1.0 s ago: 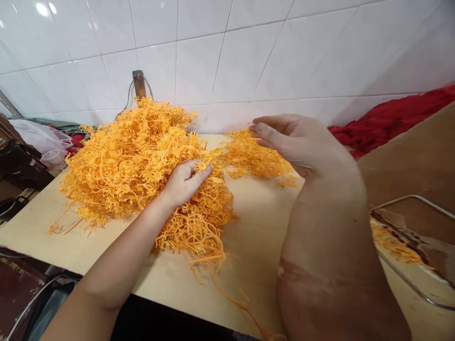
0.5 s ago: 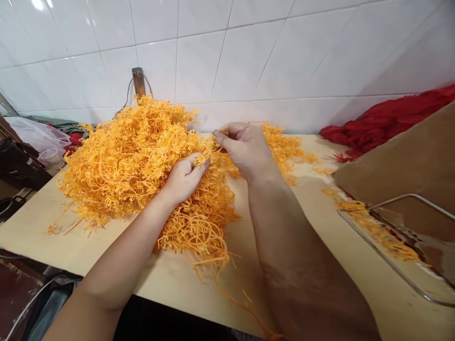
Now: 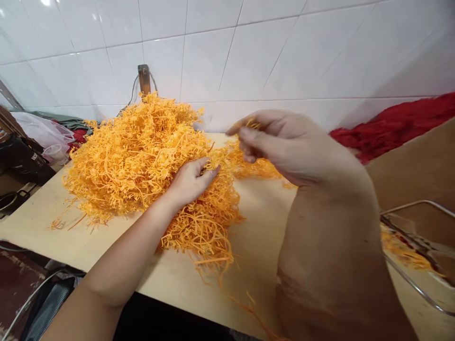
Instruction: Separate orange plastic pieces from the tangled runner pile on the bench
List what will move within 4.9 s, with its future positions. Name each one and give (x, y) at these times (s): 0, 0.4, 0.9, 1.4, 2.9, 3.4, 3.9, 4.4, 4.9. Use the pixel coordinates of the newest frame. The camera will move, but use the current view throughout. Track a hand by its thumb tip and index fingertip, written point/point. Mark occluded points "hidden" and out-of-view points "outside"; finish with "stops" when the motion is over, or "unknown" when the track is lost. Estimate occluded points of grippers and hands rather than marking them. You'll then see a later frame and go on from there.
handful of orange plastic pieces: (250, 126) (231, 148) (255, 124) hidden (233, 136) (246, 131) hidden hidden hidden
left hand: (219, 167)/(211, 178) (217, 174)/(218, 171) (218, 171)/(216, 179) (223, 172)/(216, 182) (215, 168)/(214, 173) (213, 178)/(214, 185) (217, 178)/(228, 157) (201, 167)/(225, 145) (188, 153)/(220, 146)
right hand: (236, 132)/(235, 138) (214, 154)/(224, 159) (240, 120)/(243, 127) unknown

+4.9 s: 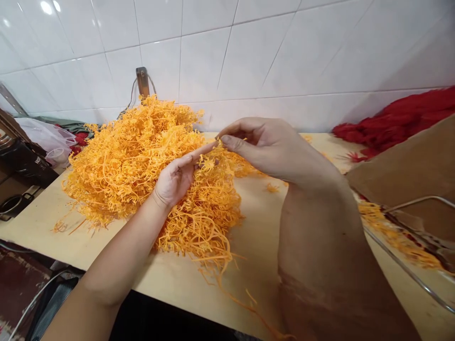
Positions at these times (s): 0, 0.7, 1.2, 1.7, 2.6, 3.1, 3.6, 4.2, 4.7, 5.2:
large tangle of orange plastic runners: (149, 169) (149, 169) (149, 169) (149, 169) (149, 169) (149, 169) (149, 169) (149, 169) (160, 179) (151, 185)
left hand: (186, 154)/(217, 146) (158, 143)/(206, 132) (157, 144)/(214, 136) (155, 148)/(208, 142) (163, 146)/(216, 142) (161, 148)/(215, 142) (162, 143)/(223, 143) (162, 156)/(166, 144) (164, 153)/(163, 150) (163, 165)/(161, 161)
right hand: (222, 138)/(218, 144) (225, 141)/(218, 142) (216, 139)/(217, 139) (160, 163)/(172, 176) (176, 168)/(183, 180) (174, 168)/(183, 181) (178, 167)/(180, 170) (208, 157)/(206, 159) (179, 165)/(177, 158) (179, 170)/(185, 160)

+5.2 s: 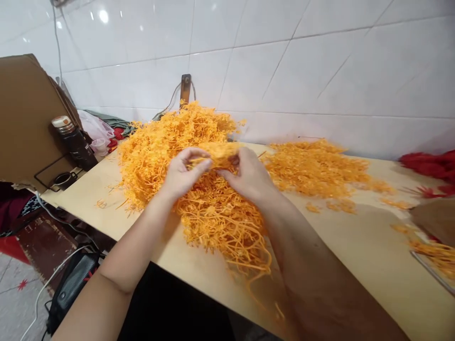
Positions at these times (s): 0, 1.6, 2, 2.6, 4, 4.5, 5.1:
large tangle of orange plastic runners: (191, 178) (176, 170) (187, 174) (186, 170) (185, 167) stops
handful of orange plastic pieces: hidden hidden hidden (287, 273) (279, 244) (415, 286) (307, 235)
left hand: (213, 160)/(208, 157) (210, 277)/(243, 269) (246, 298)/(262, 285) (257, 257)/(236, 262) (251, 255)/(231, 264) (246, 259)/(227, 267) (253, 266)/(236, 266)

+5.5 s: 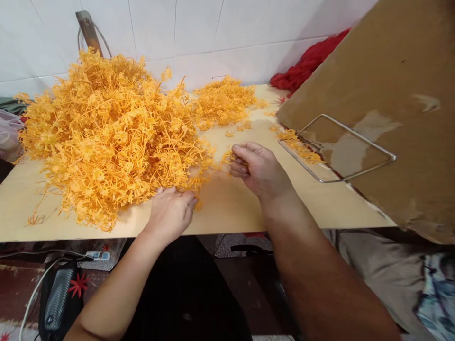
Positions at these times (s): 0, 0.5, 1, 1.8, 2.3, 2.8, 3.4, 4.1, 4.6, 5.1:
handful of orange plastic pieces: (229, 156) (278, 131) hidden hidden hidden hidden hidden hidden hidden hidden
handful of orange plastic pieces: hidden hidden hidden (239, 162) (240, 164) (232, 164) (224, 164) (233, 138) (263, 134) hidden
left hand: (196, 200)/(189, 209) (190, 206)/(186, 216) (192, 204)/(186, 214) (193, 204)/(188, 213) (193, 203)/(187, 213) (191, 207)/(187, 217) (193, 206)/(188, 214) (190, 207)/(189, 216) (190, 209)/(185, 219) (191, 209)/(185, 218)
right hand: (231, 149)/(239, 157) (261, 134)/(267, 137) unknown

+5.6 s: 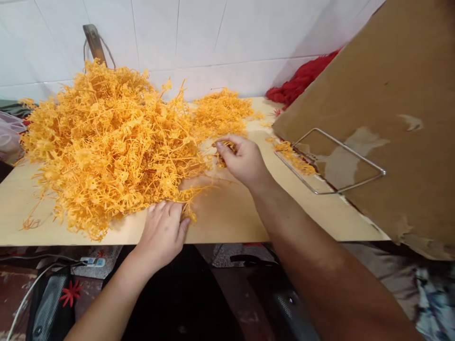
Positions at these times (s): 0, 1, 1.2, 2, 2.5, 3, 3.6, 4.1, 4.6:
handful of orange plastic pieces: (225, 152) (233, 156) (236, 155) (234, 161) (233, 163) (230, 168) (228, 160) (229, 156) (249, 154)
left hand: (187, 219)/(182, 217) (229, 153)/(224, 154) (229, 157)/(217, 157) (233, 168)/(221, 179) (228, 162)/(221, 173) (227, 166)/(218, 177) (216, 154)/(215, 166) (219, 160)/(215, 172) (214, 154)/(224, 163)
right hand: (214, 145)/(211, 146) (236, 142)/(228, 153) (240, 140)/(231, 149) (232, 140)/(232, 157) (238, 141)/(232, 146) (234, 143)/(244, 156) (233, 159)/(227, 155) (220, 148)/(229, 162) (249, 144)/(252, 148)

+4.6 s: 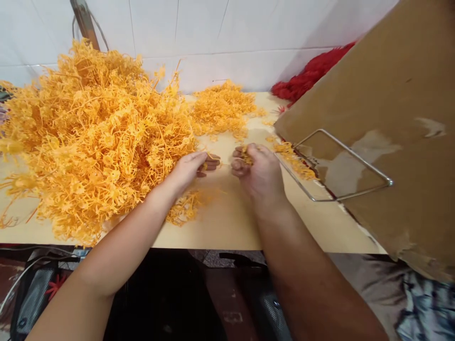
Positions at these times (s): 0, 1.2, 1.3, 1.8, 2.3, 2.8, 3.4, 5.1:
handful of orange plastic pieces: (245, 155) (202, 171) (182, 204) hidden hidden hidden hidden hidden
orange plastic sprig: hidden hidden hidden hidden (186, 123) (248, 142) (222, 151) (251, 148)
right hand: (246, 144)/(249, 149) (195, 182)/(204, 193) (185, 196)/(194, 208) (227, 111)/(227, 105) (178, 131)/(199, 134) (229, 147)/(242, 144) (222, 149)/(222, 155) (256, 144)/(255, 142)

